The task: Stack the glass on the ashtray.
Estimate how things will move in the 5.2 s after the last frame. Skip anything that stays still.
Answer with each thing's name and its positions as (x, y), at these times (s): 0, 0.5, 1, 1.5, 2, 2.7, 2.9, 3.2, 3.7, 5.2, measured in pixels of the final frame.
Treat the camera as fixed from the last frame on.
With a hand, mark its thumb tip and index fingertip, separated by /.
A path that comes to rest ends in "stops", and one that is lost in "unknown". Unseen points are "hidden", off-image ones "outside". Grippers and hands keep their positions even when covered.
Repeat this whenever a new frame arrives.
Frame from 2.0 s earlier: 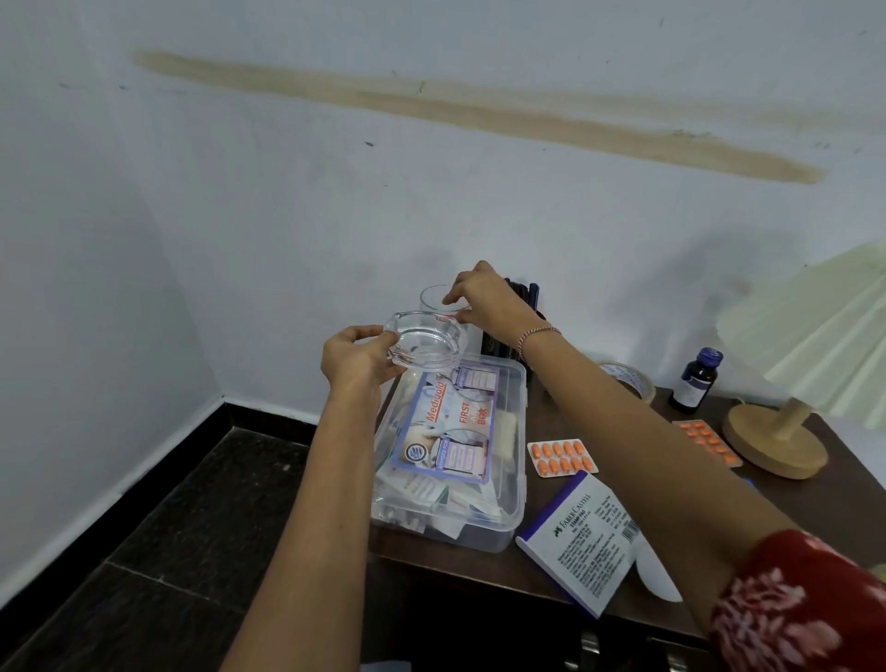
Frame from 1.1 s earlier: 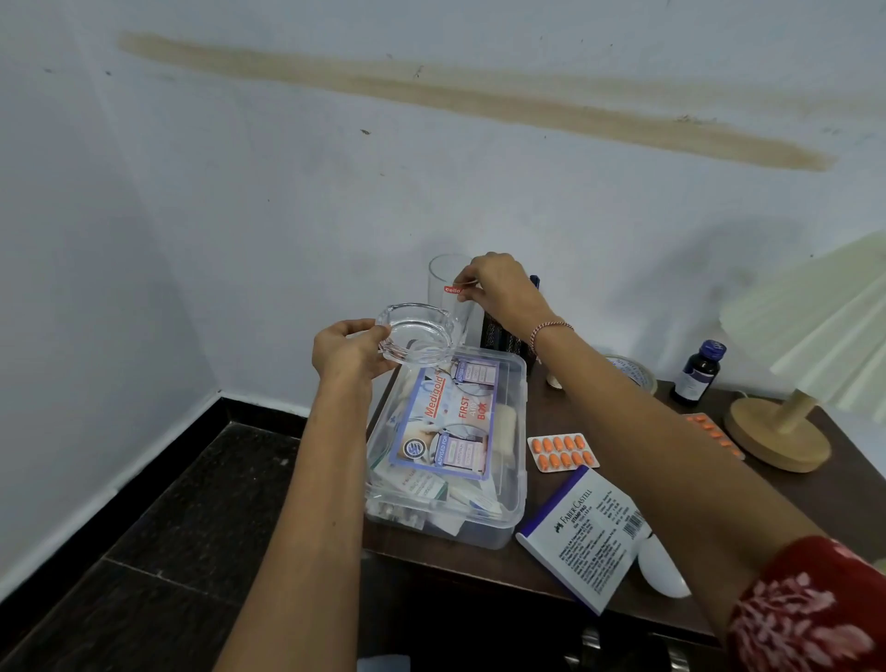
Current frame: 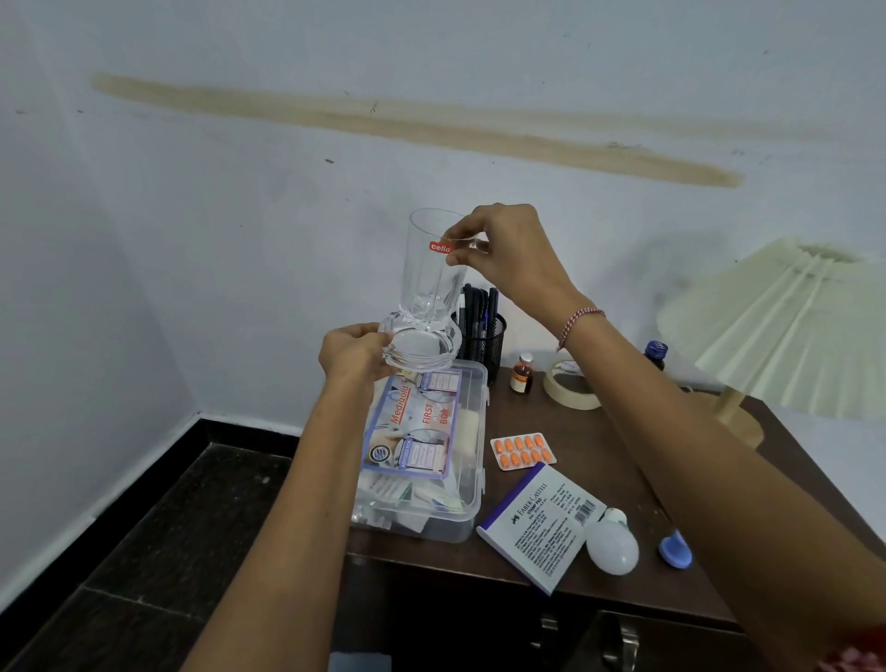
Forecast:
clear glass ashtray: (421, 342) (425, 355) (435, 357) (435, 351) (396, 305) (392, 336) (392, 340) (392, 344) (404, 349) (406, 352)
drinking glass with red label: (433, 266) (525, 330) (532, 377) (531, 383) (535, 372) (535, 372) (535, 372) (535, 372) (535, 372) (528, 351)
left hand: (394, 341)/(386, 332) (394, 353)/(388, 345) (405, 356)/(400, 348) (405, 348)/(398, 341) (376, 305)/(369, 305) (383, 344)/(373, 343) (381, 353)/(374, 354) (380, 354)/(374, 353) (383, 342)/(367, 349) (509, 314)/(491, 321)
right hand: (448, 254)/(444, 232) (544, 318)/(540, 300) (545, 372)/(539, 358) (529, 356)/(525, 329) (407, 326)/(401, 313) (414, 341)/(406, 347) (417, 345)/(406, 350) (417, 351)/(406, 356) (411, 331)/(397, 331) (551, 313)/(558, 312)

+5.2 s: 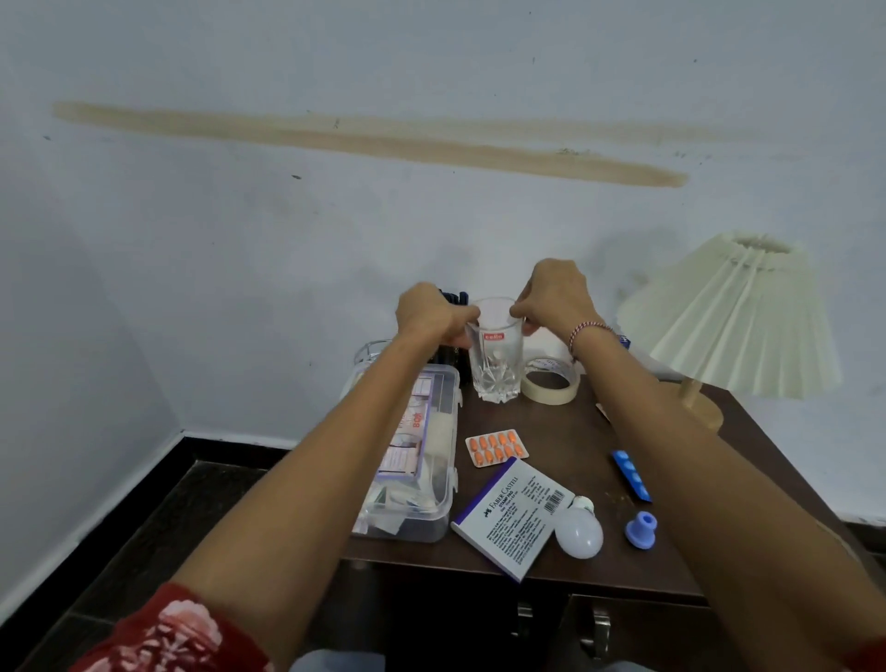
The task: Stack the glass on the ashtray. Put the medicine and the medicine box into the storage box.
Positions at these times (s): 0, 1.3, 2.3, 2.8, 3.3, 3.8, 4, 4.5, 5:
drinking glass with red label: (496, 349) (380, 326) stops
clear plastic first aid box with hinged lid: (411, 454) (411, 454) (411, 454) (411, 454) (411, 454) (382, 444) stops
left hand: (475, 314)/(459, 322) (362, 302)/(352, 310) (357, 288)/(351, 305) (419, 352)/(411, 368) (448, 460)/(444, 447) (448, 473)/(452, 460) (437, 490)/(442, 473) (427, 500)/(430, 467) (424, 477)/(423, 480)
right hand: (514, 311)/(522, 310) (409, 293)/(399, 287) (417, 282)/(429, 288) (473, 334)/(482, 338) (477, 391)/(489, 403) (448, 385)/(464, 390) stops

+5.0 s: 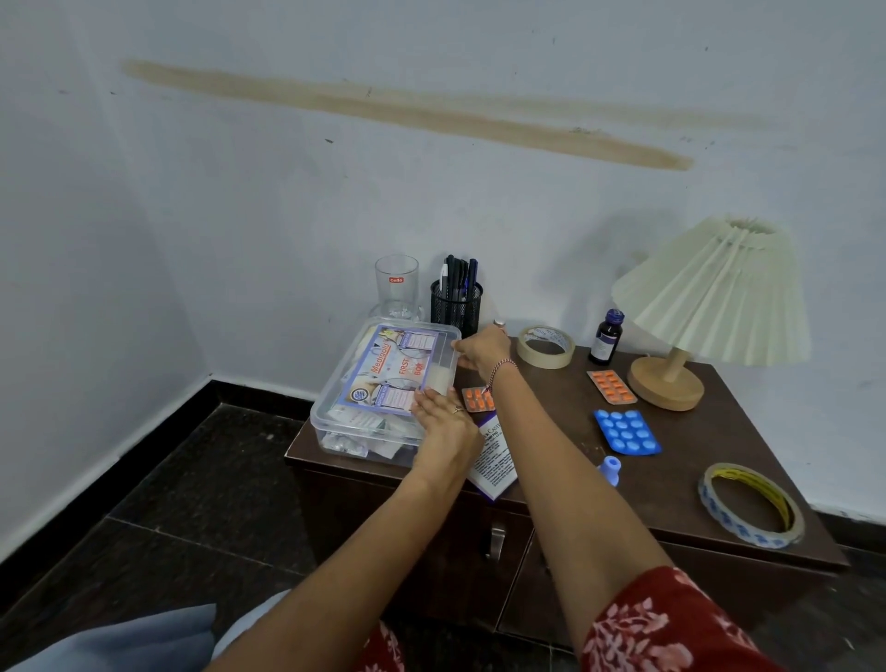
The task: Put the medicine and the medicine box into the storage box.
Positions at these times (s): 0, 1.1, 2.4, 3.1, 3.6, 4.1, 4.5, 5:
clear plastic first aid box with hinged lid: (383, 387) (392, 394) (393, 390) (407, 393) stops
orange pill blister pack: (479, 399) (479, 399) (479, 399) (479, 399) (479, 399) (493, 382) (505, 368) (520, 350)
left hand: (419, 406)/(420, 416) (302, 275)/(317, 266) (231, 447)/(249, 439) (278, 433)/(280, 436) (425, 356)/(424, 341) (508, 391)/(505, 383) (519, 388)/(510, 379) (501, 333)/(507, 324)
right hand: (450, 345)/(463, 346) (273, 394)/(291, 389) (389, 439)/(382, 422) (402, 444)/(387, 425) (515, 370)/(510, 360) (517, 389)/(527, 383) (516, 391)/(518, 396) (528, 360)/(517, 350)

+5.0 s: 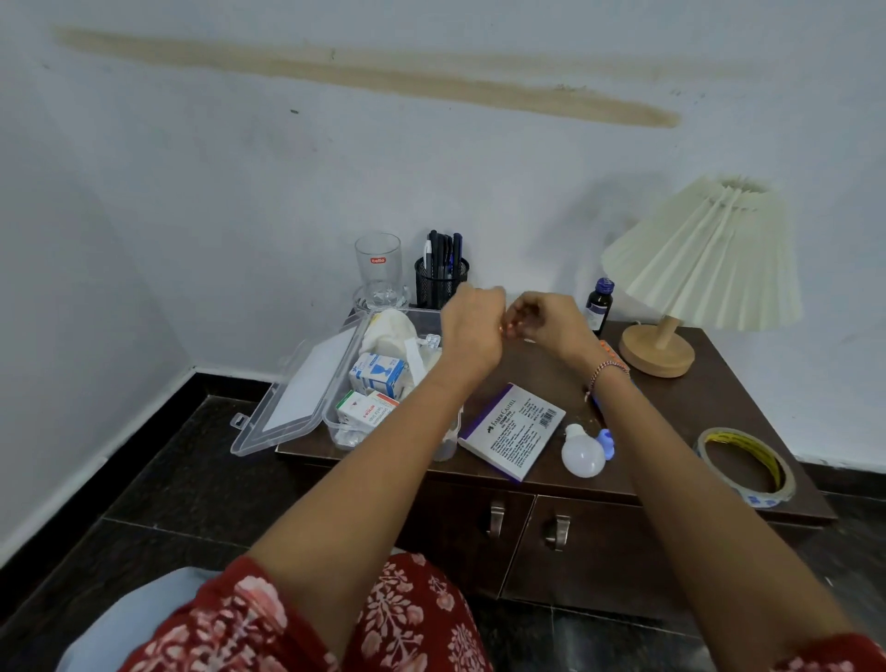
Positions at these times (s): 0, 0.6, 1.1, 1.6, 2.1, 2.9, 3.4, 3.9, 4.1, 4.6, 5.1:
orange pill blister pack: (509, 327) (428, 340) (431, 363) (432, 372) (440, 385) stops
blue pill blister pack: (623, 401) (623, 401) (623, 401) (623, 401) (623, 401) (619, 395) (566, 359) (442, 346) (426, 357) (427, 365) (435, 383)
left hand: (489, 312)/(495, 302) (407, 344)/(405, 335) (407, 361)/(415, 351) (408, 344)/(414, 337) (570, 348)/(561, 356) (613, 346)/(588, 365) (540, 320)/(536, 334) (409, 303)/(413, 321) (397, 313)/(400, 330) (407, 321)/(407, 337) (424, 335)/(411, 356)
right hand: (518, 337)/(507, 327) (423, 377)/(427, 308) (434, 386)/(432, 317) (442, 371)/(442, 314) (628, 368)/(627, 365) (655, 381)/(647, 376) (611, 354)/(591, 342) (481, 341)/(480, 323) (464, 350)/(468, 332) (455, 368)/(461, 335) (452, 383)/(449, 357)

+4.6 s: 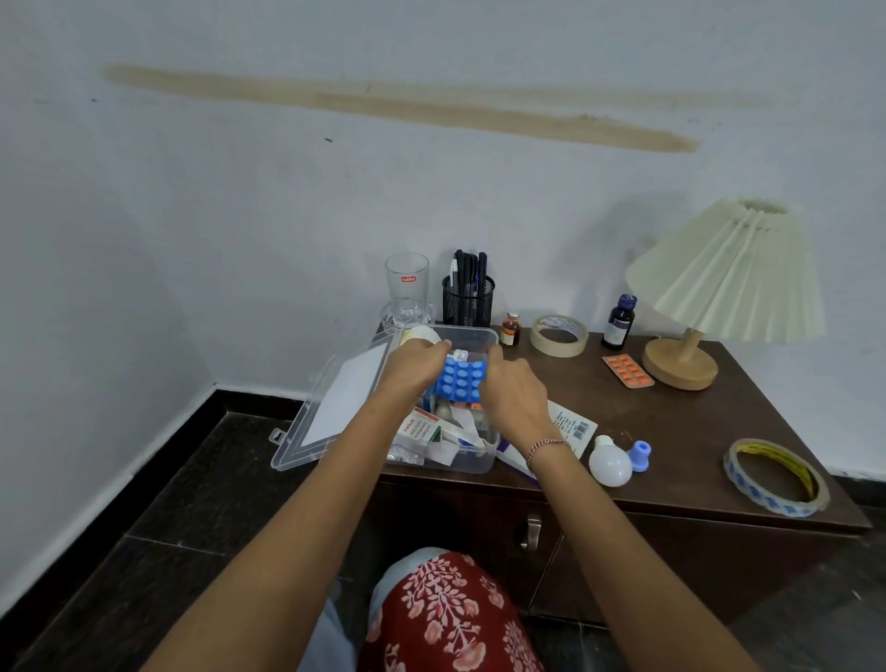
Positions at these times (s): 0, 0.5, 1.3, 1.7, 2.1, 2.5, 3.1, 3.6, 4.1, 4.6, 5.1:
blue pill blister pack: (461, 380) (469, 397) stops
orange capsule blister pack: (627, 370) (627, 370) (627, 370) (627, 370) (627, 370) (627, 370) (621, 378) (614, 380) (615, 406) (608, 398) (607, 393)
left hand: (443, 337)/(441, 352) (461, 350)/(445, 371) (506, 327)/(504, 347) (563, 340)/(549, 355) (588, 363)/(568, 374) (620, 353)/(603, 368) (621, 345)/(633, 367) (610, 353)/(610, 373) (615, 390)/(616, 393) (598, 377)/(589, 380) (602, 378)/(611, 384)
right hand: (490, 382)/(494, 350) (487, 396)/(483, 371) (543, 348)/(551, 340) (611, 354)/(614, 344) (656, 369)/(653, 364) (676, 382)/(679, 380) (639, 381)/(631, 376) (645, 381)/(632, 368) (618, 392)/(615, 380) (638, 390)/(627, 380) (631, 396)/(623, 381)

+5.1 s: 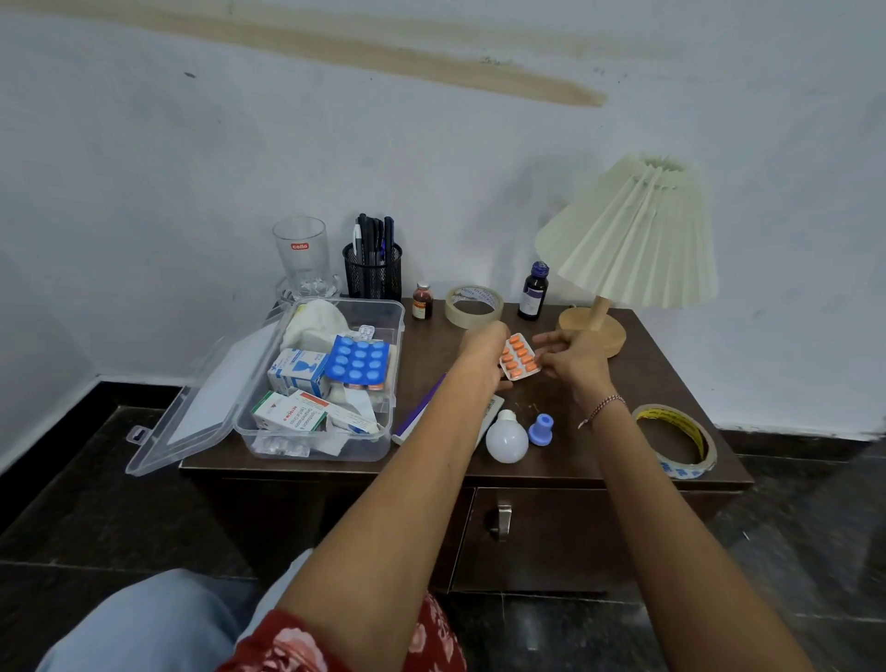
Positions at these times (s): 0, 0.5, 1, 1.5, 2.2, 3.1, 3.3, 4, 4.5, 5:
orange capsule blister pack: (518, 358) (463, 318) (354, 341) (351, 359) stops
small brown medicine bottle: (422, 302) (422, 302) (422, 302) (422, 302) (422, 302) (425, 279) (427, 268) (386, 314) (358, 385) (355, 403)
left hand: (507, 340)/(515, 346) (439, 301)/(448, 302) (319, 316)/(337, 322) (315, 309)/(315, 326) (413, 263)/(409, 269) (423, 260)/(420, 261) (423, 253)/(423, 256) (376, 304)/(368, 300) (335, 373)/(336, 362) (335, 387)/(333, 380)
right hand: (540, 359)/(533, 344) (490, 324)/(484, 306) (395, 338)/(387, 328) (382, 352)/(381, 339) (443, 297)/(446, 278) (426, 288)/(433, 279) (427, 271)/(433, 257) (382, 331)/(391, 296) (358, 398)/(374, 370) (367, 399)/(381, 376)

